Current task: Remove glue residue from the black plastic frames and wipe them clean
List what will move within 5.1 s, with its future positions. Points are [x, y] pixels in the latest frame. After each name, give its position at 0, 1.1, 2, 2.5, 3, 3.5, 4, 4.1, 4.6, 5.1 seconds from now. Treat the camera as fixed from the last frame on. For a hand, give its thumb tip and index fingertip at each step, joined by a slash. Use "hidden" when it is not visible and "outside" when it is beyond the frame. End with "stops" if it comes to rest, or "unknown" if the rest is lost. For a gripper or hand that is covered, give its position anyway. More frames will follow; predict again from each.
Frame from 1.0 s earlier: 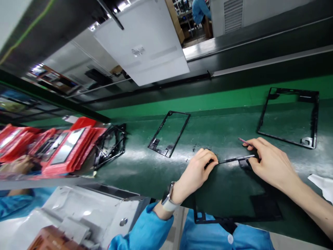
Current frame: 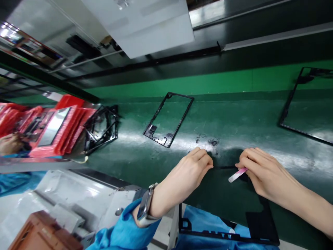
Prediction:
black plastic frame: [226, 203] [232, 209] [234, 209] [237, 208] [235, 208] [237, 207] [260, 196] [262, 201] [278, 201] [277, 199]
pink metal tweezers: [242, 172] [240, 177] [240, 176] [239, 175] [240, 175] [240, 175] [270, 159] [264, 162] [246, 173] [246, 174]
left hand: [211, 164]/[210, 169] [201, 174]/[205, 174] [208, 164]/[208, 170] [183, 171]/[185, 173] [202, 173]/[204, 178] [185, 186]/[189, 189] [227, 162]/[228, 167] [233, 163]/[233, 169] [218, 167]/[221, 165] [217, 168]/[218, 173]
right hand: [247, 165]/[241, 172] [251, 172]/[228, 168] [249, 168]/[233, 170] [251, 168]/[234, 170] [249, 167]/[234, 168] [247, 168]/[236, 170] [274, 156]/[268, 158] [266, 160]/[257, 156] [252, 164]/[241, 167] [253, 165]/[241, 167]

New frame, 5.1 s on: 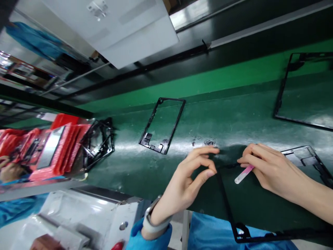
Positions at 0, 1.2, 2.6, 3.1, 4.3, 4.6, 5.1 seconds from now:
black plastic frame: [280, 194] [280, 195] [279, 194] [282, 194] [272, 219] [272, 219] [275, 219]
pink metal tweezers: [247, 171] [247, 171] [248, 169] [249, 166] [239, 183] [238, 184] [242, 185]
left hand: [215, 169]/[216, 174] [221, 164]/[222, 166] [213, 159]/[215, 165] [214, 165]/[218, 165] [215, 174]/[219, 175] [217, 184]/[222, 188] [219, 160]/[219, 164]
right hand: [253, 160]/[241, 165] [253, 160]/[241, 164] [254, 159]/[242, 163] [247, 160]/[244, 162] [235, 169]/[232, 174] [236, 170]/[229, 171] [235, 168]/[229, 168]

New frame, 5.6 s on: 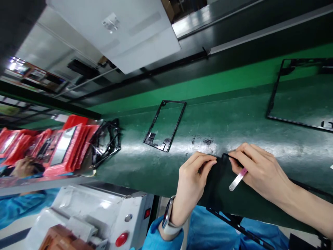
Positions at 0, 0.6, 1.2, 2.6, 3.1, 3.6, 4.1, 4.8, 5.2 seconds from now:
black plastic frame: [264, 208] [264, 207] [264, 205] [260, 204] [257, 198] [250, 193] stops
pink metal tweezers: [241, 176] [241, 177] [239, 178] [245, 174] [258, 149] [248, 156] [248, 157] stops
left hand: [213, 161]/[217, 162] [221, 159]/[221, 158] [218, 156]/[221, 161] [224, 167]/[221, 164] [223, 163]/[220, 166] stops
right hand: [235, 157]/[231, 159] [234, 158]/[230, 159] [233, 159]/[230, 161] [234, 157]/[234, 157] [240, 149]/[230, 154] [231, 153]/[229, 157] [233, 154]/[230, 159] stops

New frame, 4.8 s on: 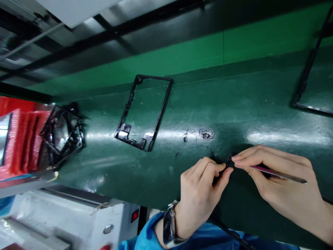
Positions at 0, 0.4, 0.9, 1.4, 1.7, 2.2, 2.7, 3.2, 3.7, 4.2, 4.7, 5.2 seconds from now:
black plastic frame: [272, 222] [272, 223] [273, 224] [273, 224] [273, 224] [280, 224] [285, 227] [283, 229] outside outside outside outside
pink metal tweezers: [271, 172] [272, 173] [273, 173] [270, 175] [270, 177] [246, 163] [243, 161] [242, 164] [270, 175] [322, 203] [303, 187] [308, 189]
left hand: [227, 169]/[224, 172] [227, 168]/[224, 172] [227, 168]/[224, 172] [227, 168]/[224, 172] [227, 168]/[223, 173] [223, 165]/[224, 167] [225, 165]/[232, 163] [222, 166]/[229, 165] [233, 179]/[240, 177] [257, 193]/[283, 205] [269, 185]/[288, 199] [255, 179]/[269, 186]
right hand: [247, 161]/[243, 172] [248, 162]/[242, 172] [247, 162]/[243, 172] [246, 163]/[242, 173] [247, 163]/[241, 173] [256, 159]/[240, 156] [249, 158]/[245, 164] [248, 158]/[245, 165] [251, 174]/[265, 192] [302, 202]/[299, 227] [288, 188]/[284, 210] [291, 185]/[286, 211]

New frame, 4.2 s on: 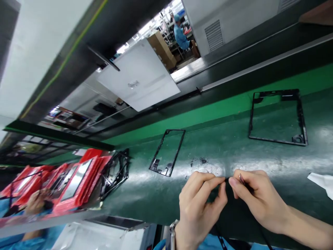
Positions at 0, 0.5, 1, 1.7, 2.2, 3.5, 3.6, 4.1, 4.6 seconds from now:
black plastic frame: [238, 229] [242, 229] [236, 224] [235, 222] stops
left hand: [219, 182]/[226, 182] [224, 177]/[230, 181] [223, 179]/[226, 179] [223, 177]/[226, 177] [221, 173]/[225, 176] [218, 172]/[221, 175] [221, 173]/[223, 174] [224, 172]/[227, 176] [217, 173]/[221, 175]
right hand: [229, 177]/[241, 199] [229, 176]/[239, 195] [231, 174]/[240, 196] [230, 171]/[239, 193] stops

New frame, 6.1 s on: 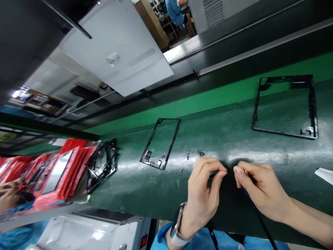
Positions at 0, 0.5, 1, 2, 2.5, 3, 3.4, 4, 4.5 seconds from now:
black plastic frame: [239, 223] [240, 222] [239, 221] [238, 222] [236, 218] [238, 218] [238, 218] [241, 219] [244, 217]
pink metal tweezers: [247, 172] [243, 168] [244, 165] [240, 164] [240, 163] [240, 163] [238, 164] [238, 161] [239, 159]
left hand: [221, 170]/[226, 174] [209, 167]/[213, 171] [204, 170]/[210, 172] [212, 171]/[216, 171] [204, 173]/[208, 177] [204, 171]/[207, 175] [194, 185]/[197, 189] [195, 174]/[200, 179] [188, 183]/[194, 184]
right hand: [235, 168]/[243, 188] [235, 165]/[243, 184] [235, 162]/[243, 180] [234, 162]/[241, 179] [232, 160]/[239, 177] [232, 161]/[240, 178] [233, 163]/[241, 178] [234, 161]/[238, 174] [235, 159]/[240, 172]

